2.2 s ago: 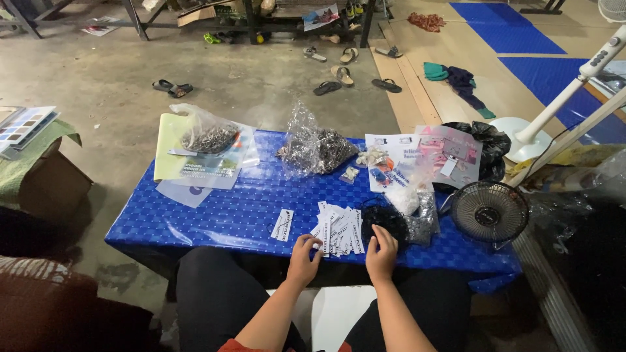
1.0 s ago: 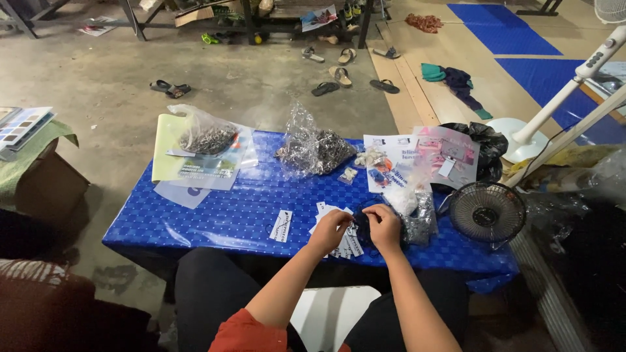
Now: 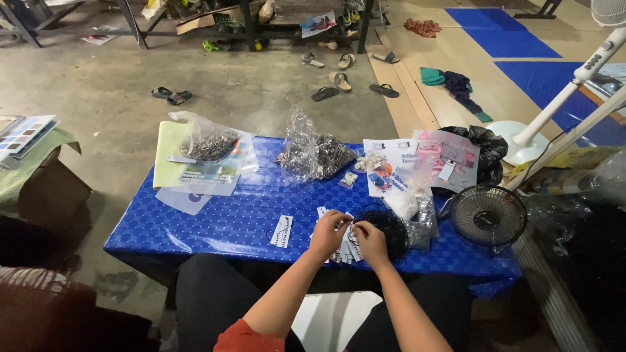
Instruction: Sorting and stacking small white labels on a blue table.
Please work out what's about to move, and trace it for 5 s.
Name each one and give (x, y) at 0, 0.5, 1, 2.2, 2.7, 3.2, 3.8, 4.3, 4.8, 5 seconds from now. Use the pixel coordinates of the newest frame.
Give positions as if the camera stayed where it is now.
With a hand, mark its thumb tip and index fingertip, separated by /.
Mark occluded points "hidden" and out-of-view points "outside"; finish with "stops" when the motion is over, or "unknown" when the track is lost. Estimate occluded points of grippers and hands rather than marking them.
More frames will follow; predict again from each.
white printed label: hidden hidden hidden hidden (313, 232) (321, 240) (327, 244) (335, 250) (341, 233) (343, 230)
thin black string: (351, 225) (357, 223) (344, 242) (359, 248) (357, 245) (357, 245) (349, 244) (351, 237) (355, 219) (357, 212)
left hand: (348, 222)/(351, 220) (335, 219)/(337, 215) (336, 238)/(336, 235) (330, 274)/(329, 256) (318, 258)/(316, 245) (313, 257)/(315, 257) (317, 260)/(320, 248) (324, 264)/(328, 253) (332, 253)/(333, 238) (335, 246)/(337, 235)
right hand: (354, 228)/(352, 226) (382, 228)/(382, 225) (351, 234)/(342, 248) (367, 244)/(361, 242) (364, 243)/(358, 241) (362, 243)/(356, 242) (350, 247)/(345, 247) (357, 238)/(355, 236) (361, 220)/(357, 218) (363, 212)/(357, 210)

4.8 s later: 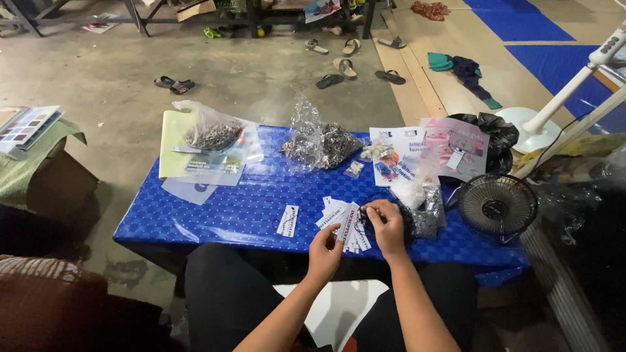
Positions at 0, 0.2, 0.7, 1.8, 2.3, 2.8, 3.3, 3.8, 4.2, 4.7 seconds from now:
white printed label: (347, 222) (349, 219) (344, 227) (333, 248) (331, 250) (331, 251) (332, 240) stops
thin black string: (362, 208) (363, 201) (358, 206) (340, 239) (338, 241) (338, 242) (343, 233) (337, 237) stops
left hand: (338, 242)/(339, 227) (341, 235)/(343, 224) (342, 246)/(340, 224) (336, 251)/(339, 236) (335, 249)/(338, 238) (336, 246)/(340, 239) (336, 242)/(341, 234) (334, 244)/(333, 231) (337, 245)/(337, 240) (335, 243)/(334, 238)
right hand: (368, 209)/(364, 207) (370, 201)/(363, 199) (367, 204)/(359, 206) (342, 241)/(345, 249) (341, 243)/(343, 251) (340, 244)/(345, 253) (343, 237)/(346, 233) (337, 238)/(339, 237) (337, 237)/(338, 240) (339, 237)/(340, 236)

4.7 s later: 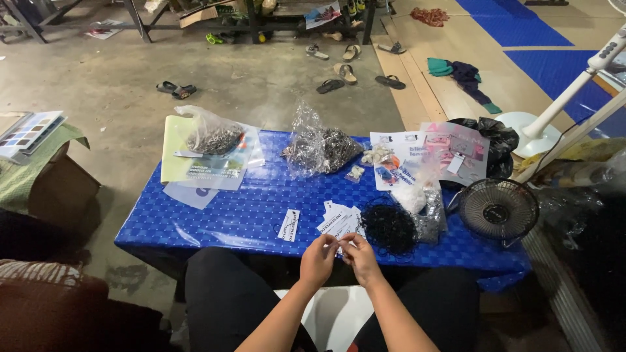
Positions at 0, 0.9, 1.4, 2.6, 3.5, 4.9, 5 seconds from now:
white printed label: (330, 247) (318, 234) (330, 237) (323, 230) (329, 260) (347, 245) (349, 247)
thin black string: (339, 242) (347, 229) (342, 230) (334, 233) (332, 250) (349, 243) (347, 245)
left hand: (336, 248)/(336, 243) (326, 227)/(329, 226) (338, 231)/(339, 233) (328, 232)/(330, 222) (330, 253)/(327, 253) (339, 255)/(334, 259) (340, 252)/(336, 256)
right hand: (340, 241)/(341, 240) (381, 226)/(381, 226) (353, 237)/(353, 223) (343, 237)/(340, 237) (338, 251)/(335, 244) (351, 243)/(349, 241) (350, 246)/(346, 244)

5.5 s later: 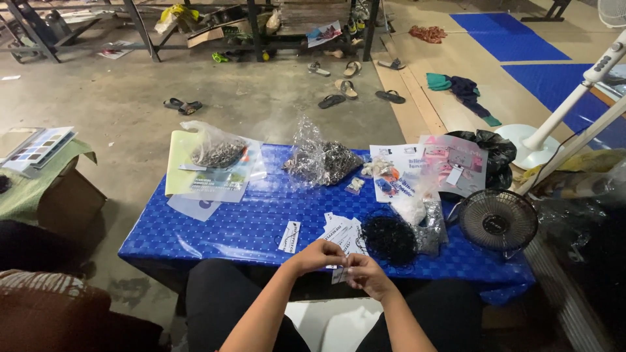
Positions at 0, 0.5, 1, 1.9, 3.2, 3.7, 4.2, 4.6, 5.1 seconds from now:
white printed label: (339, 273) (350, 249) (355, 259) (339, 265) (343, 249) (302, 227) (288, 229) (279, 236) (279, 236)
thin black string: (345, 266) (347, 245) (346, 251) (344, 261) (343, 244) (302, 224) (290, 229) (281, 234) (281, 234)
left hand: (346, 262)/(345, 266) (345, 256)/(347, 256) (349, 256)/(341, 262) (346, 253)/(343, 257) (341, 254)/(341, 251) (296, 234)/(296, 231) (302, 239)/(298, 226) (337, 249)/(329, 236) (341, 245)/(327, 234)
right hand: (346, 271)/(350, 269) (354, 252)/(355, 250) (346, 258)/(345, 257) (349, 265)/(347, 259) (349, 254)/(352, 257) (350, 257)/(351, 257) (363, 261)/(367, 251) (356, 259)/(362, 247) (353, 257)/(357, 243)

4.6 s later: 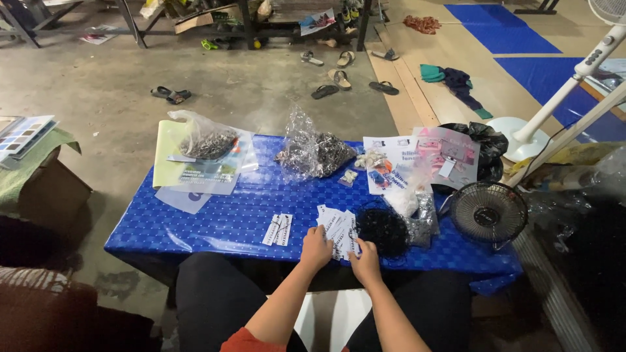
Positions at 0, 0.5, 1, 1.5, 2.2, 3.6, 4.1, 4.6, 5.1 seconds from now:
pile of white labels: (338, 233) (339, 231) (336, 223) (333, 220) (346, 221) (345, 220) (342, 220) (333, 217) (337, 219)
left hand: (331, 241)/(323, 228) (334, 237)/(321, 226) (338, 237)/(324, 225) (335, 235)/(320, 222) (336, 242)/(339, 218) (341, 241)/(335, 227) (335, 242)/(338, 217) (333, 233)/(320, 218) (328, 236)/(317, 223)
right hand: (350, 252)/(356, 239) (346, 250)/(351, 236) (344, 252)/(341, 233) (335, 252)/(334, 231) (348, 247)/(357, 231) (342, 250)/(346, 228) (341, 253)/(343, 232) (348, 249)/(348, 229) (348, 249)/(350, 229)

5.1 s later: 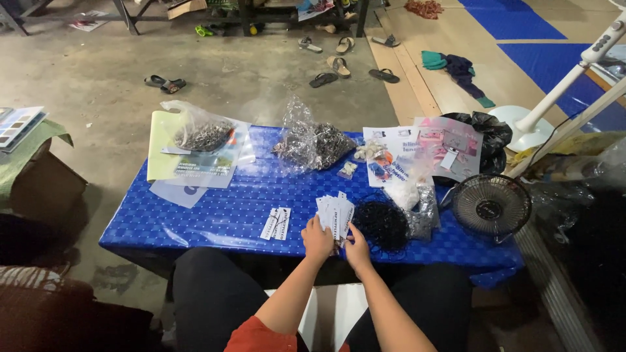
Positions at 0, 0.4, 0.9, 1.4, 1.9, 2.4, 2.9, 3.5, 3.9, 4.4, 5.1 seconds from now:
pile of white labels: (335, 215) (338, 213) (340, 228) stops
white printed label: hidden (336, 224) (331, 226) (325, 222) (342, 188) (338, 206) (322, 213) (313, 218) (325, 251) stops
thin black string: hidden hidden hidden (385, 197) (357, 202) (374, 204) (379, 210) (372, 215) (355, 231) (356, 233) (333, 245)
left hand: (327, 229)/(316, 216) (335, 233)/(327, 215) (336, 235)/(328, 225) (326, 227)/(327, 226) (356, 211)/(353, 190) (343, 214)/(344, 216) (329, 219)/(330, 219) (321, 233)/(326, 222) (327, 254)/(325, 227) (327, 246)/(328, 240) (331, 251)/(334, 243)
right hand: (347, 243)/(349, 223) (344, 243)/(346, 226) (370, 224)/(371, 209) (388, 195)/(386, 188) (366, 199)/(357, 197) (381, 201)/(378, 196) (385, 211)/(382, 205) (383, 220)/(381, 208) (360, 232)/(357, 227) (359, 233)/(355, 231) (335, 248)/(335, 255)

